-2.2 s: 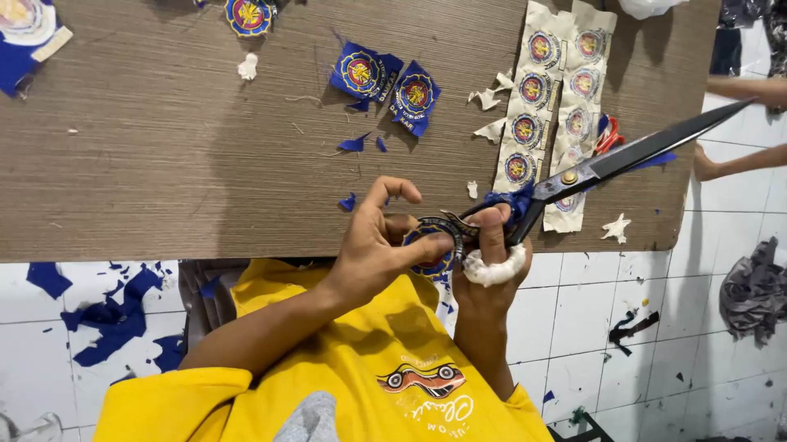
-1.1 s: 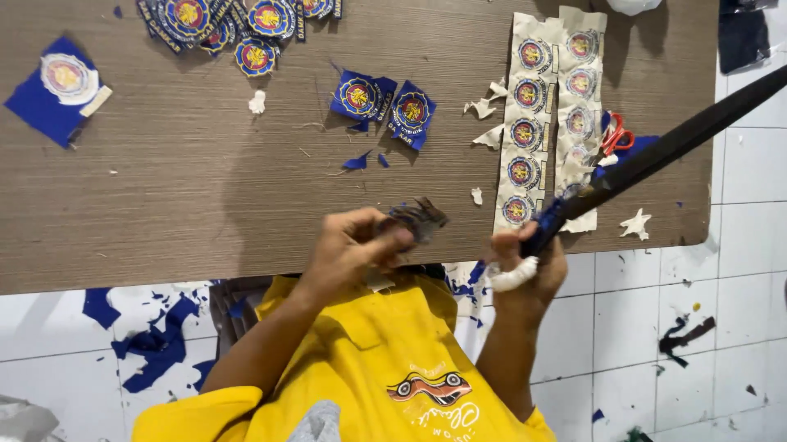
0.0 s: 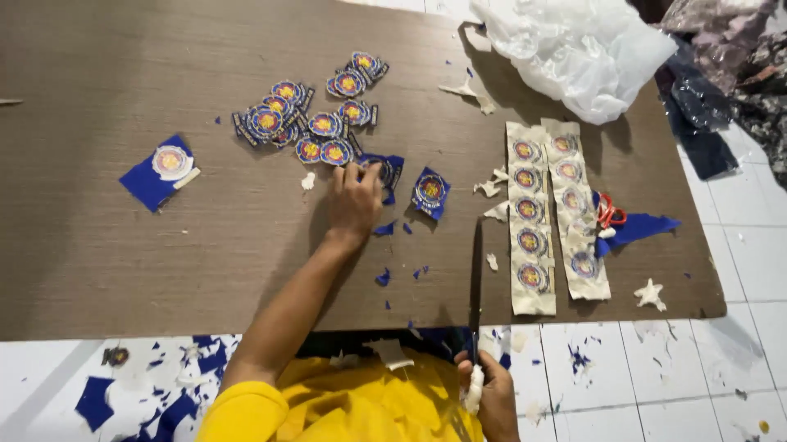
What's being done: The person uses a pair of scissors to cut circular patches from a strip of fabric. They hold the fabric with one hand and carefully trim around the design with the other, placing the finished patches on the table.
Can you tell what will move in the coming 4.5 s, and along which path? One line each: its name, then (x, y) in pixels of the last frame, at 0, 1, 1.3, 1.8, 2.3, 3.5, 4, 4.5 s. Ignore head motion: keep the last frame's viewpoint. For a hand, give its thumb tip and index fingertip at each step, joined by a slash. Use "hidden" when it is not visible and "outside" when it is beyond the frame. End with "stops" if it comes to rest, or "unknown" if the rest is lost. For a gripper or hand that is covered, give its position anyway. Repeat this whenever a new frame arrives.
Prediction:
large black tailor scissors: (476, 313) (450, 297) (451, 287) (516, 222) (499, 227) (542, 239) (466, 310) (456, 298)
embroidered patch on blue fabric square: (382, 169) (386, 163) (406, 176) (446, 226) (440, 234) (461, 218) (433, 180) (439, 203)
left hand: (375, 179)/(378, 165) (397, 168)/(391, 169) (408, 194)/(401, 183) (448, 246)/(446, 223) (448, 243)/(448, 232) (441, 240)/(436, 231) (415, 205)/(413, 203) (435, 232)/(430, 224)
right hand: (462, 354)/(456, 361) (438, 339)/(430, 346) (441, 335)/(434, 336) (447, 261)/(463, 267) (451, 271)/(460, 273) (465, 265)/(476, 272) (476, 365)/(457, 370) (468, 361)/(458, 368)

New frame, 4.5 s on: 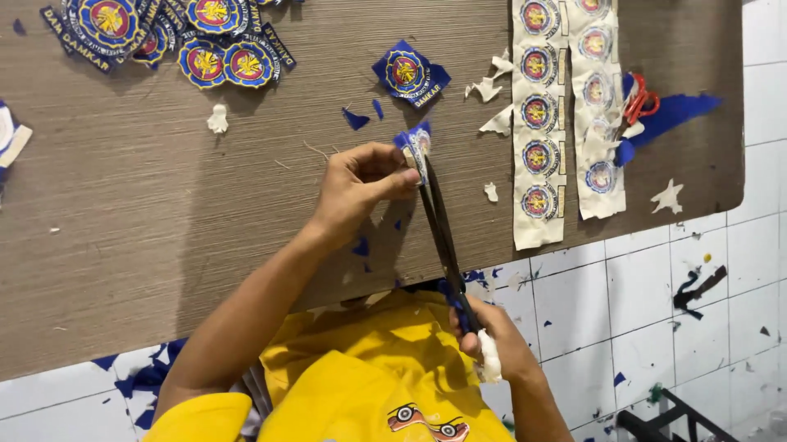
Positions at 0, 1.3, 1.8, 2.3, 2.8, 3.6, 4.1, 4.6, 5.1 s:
large black tailor scissors: (448, 252) (438, 236) (437, 237) (435, 232) (441, 246) (446, 243) stops
embroidered patch on blue fabric square: (417, 147) (422, 153) (417, 157) (424, 152) (423, 143) (422, 152) (421, 154) (429, 172) (425, 171)
left hand: (415, 179)/(406, 167) (410, 178)/(392, 155) (414, 183)/(394, 159) (413, 182)/(395, 156) (401, 169)/(401, 171) (401, 171)/(395, 185) (399, 169)/(379, 186) (400, 177)/(384, 197) (397, 178)/(385, 200)
right hand: (469, 339)/(454, 327) (449, 320)/(449, 317) (453, 324)/(445, 314) (444, 316)/(440, 311) (473, 330)/(443, 317) (466, 327)/(457, 317) (442, 312)/(455, 313) (470, 337)/(456, 316) (470, 335)/(453, 312)

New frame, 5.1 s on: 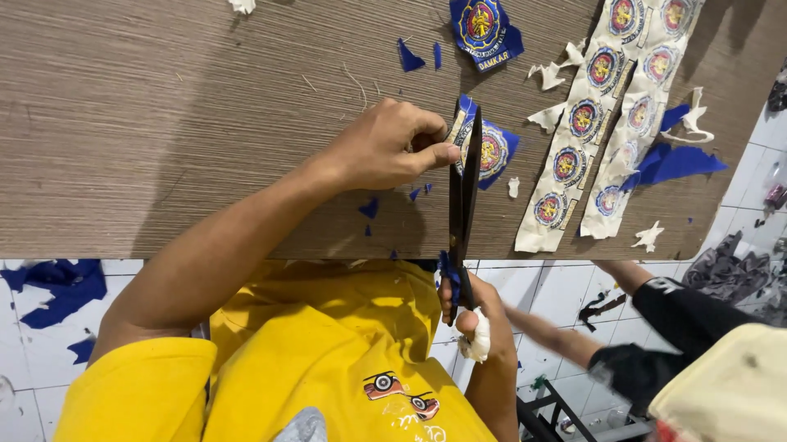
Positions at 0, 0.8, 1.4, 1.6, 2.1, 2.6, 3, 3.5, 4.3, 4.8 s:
large black tailor scissors: (460, 223) (461, 218) (465, 218) (469, 215) (464, 216) (470, 210) stops
embroidered patch on blue fabric square: (486, 149) (485, 147) (487, 126) (489, 122) (469, 128) (469, 129) (469, 124) (464, 127) (461, 148) (459, 145)
left hand: (452, 146)/(427, 166) (454, 148)/(431, 164) (465, 163)/(451, 166) (470, 159)/(433, 171) (464, 161)/(458, 129) (464, 160)/(463, 119) (466, 156)/(464, 117) (468, 145)/(460, 112) (466, 168)/(467, 125) (465, 165)/(464, 115)
right hand: (468, 328)/(443, 296) (460, 321)/(449, 295) (472, 319)/(430, 295) (465, 315)/(433, 289) (465, 314)/(436, 290) (465, 311)/(444, 287) (466, 306)/(448, 284) stops

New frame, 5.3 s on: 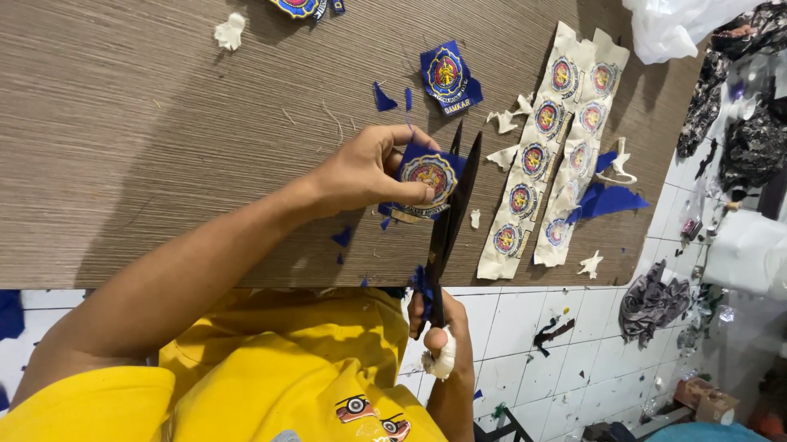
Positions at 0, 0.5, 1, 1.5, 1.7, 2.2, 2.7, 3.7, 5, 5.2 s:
embroidered patch on blue fabric square: (428, 180) (427, 180) (432, 182) (433, 193) (433, 191) (426, 194) (426, 191) (435, 196) (437, 176) (435, 177)
left hand: (432, 198)/(438, 156) (431, 200)/(440, 156) (440, 184)/(443, 178) (441, 195)/(437, 191) (440, 192)/(432, 196) (437, 197)/(437, 198) (437, 194)/(435, 197) (443, 202)/(445, 202) (435, 193)/(438, 172) (436, 194)/(441, 175)
right hand: (440, 342)/(418, 314) (440, 333)/(419, 311) (438, 327)/(418, 307) (438, 337)/(409, 302) (445, 333)/(415, 307) (449, 337)/(421, 310) (449, 335)/(422, 309) (436, 332)/(413, 303) (455, 347)/(423, 323) (454, 344)/(424, 321)

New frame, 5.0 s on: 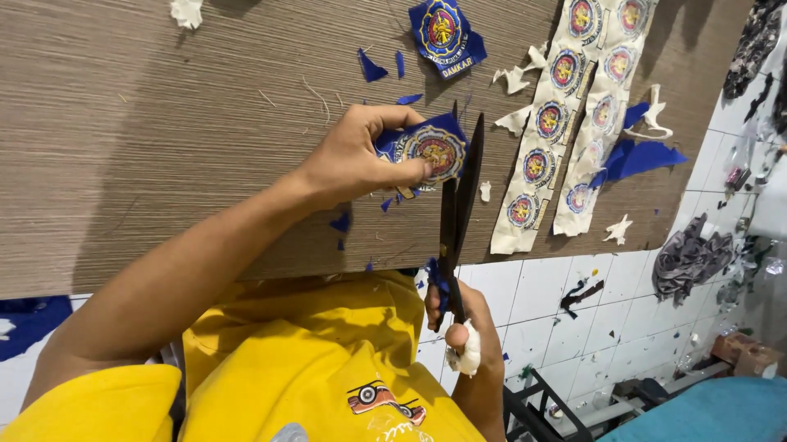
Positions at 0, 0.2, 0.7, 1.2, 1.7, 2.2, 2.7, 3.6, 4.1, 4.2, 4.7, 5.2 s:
embroidered patch on blue fabric square: (433, 153) (431, 155) (429, 155) (426, 153) (426, 171) (430, 177) (430, 173) (437, 167) (438, 174) (439, 174) (435, 169) (429, 164)
left hand: (432, 173)/(435, 149) (433, 174)/(438, 152) (431, 174)/(437, 149) (432, 171)/(433, 147) (440, 183)/(434, 184) (440, 184)/(420, 201) (440, 184)/(430, 193) (433, 181)/(433, 158) (436, 186)/(441, 171) (436, 185)/(441, 172) (434, 182)/(440, 161) (432, 168)/(438, 138)

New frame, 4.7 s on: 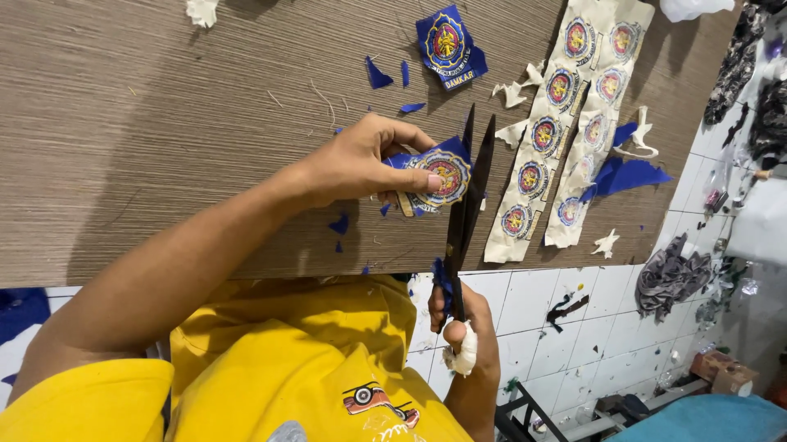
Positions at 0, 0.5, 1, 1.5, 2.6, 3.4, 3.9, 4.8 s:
large black tailor scissors: (459, 231) (456, 234) (452, 231) (453, 227) (448, 234) (448, 226) (445, 225) (444, 220)
embroidered patch on blue fabric square: (440, 176) (435, 170) (431, 184) (431, 182) (421, 178) stops
left hand: (439, 187)/(445, 168) (438, 174)/(444, 146) (443, 193)/(436, 166) (442, 192)/(438, 166) (439, 182)/(437, 130) (439, 180)/(433, 130) (440, 183)/(431, 138) (437, 177)/(435, 132)
right hand: (463, 333)/(438, 308) (469, 340)/(437, 314) (456, 337)/(426, 309) (450, 333)/(425, 306) (463, 340)/(429, 312) (455, 331)/(428, 306) (447, 327)/(422, 302) (435, 322)/(420, 295)

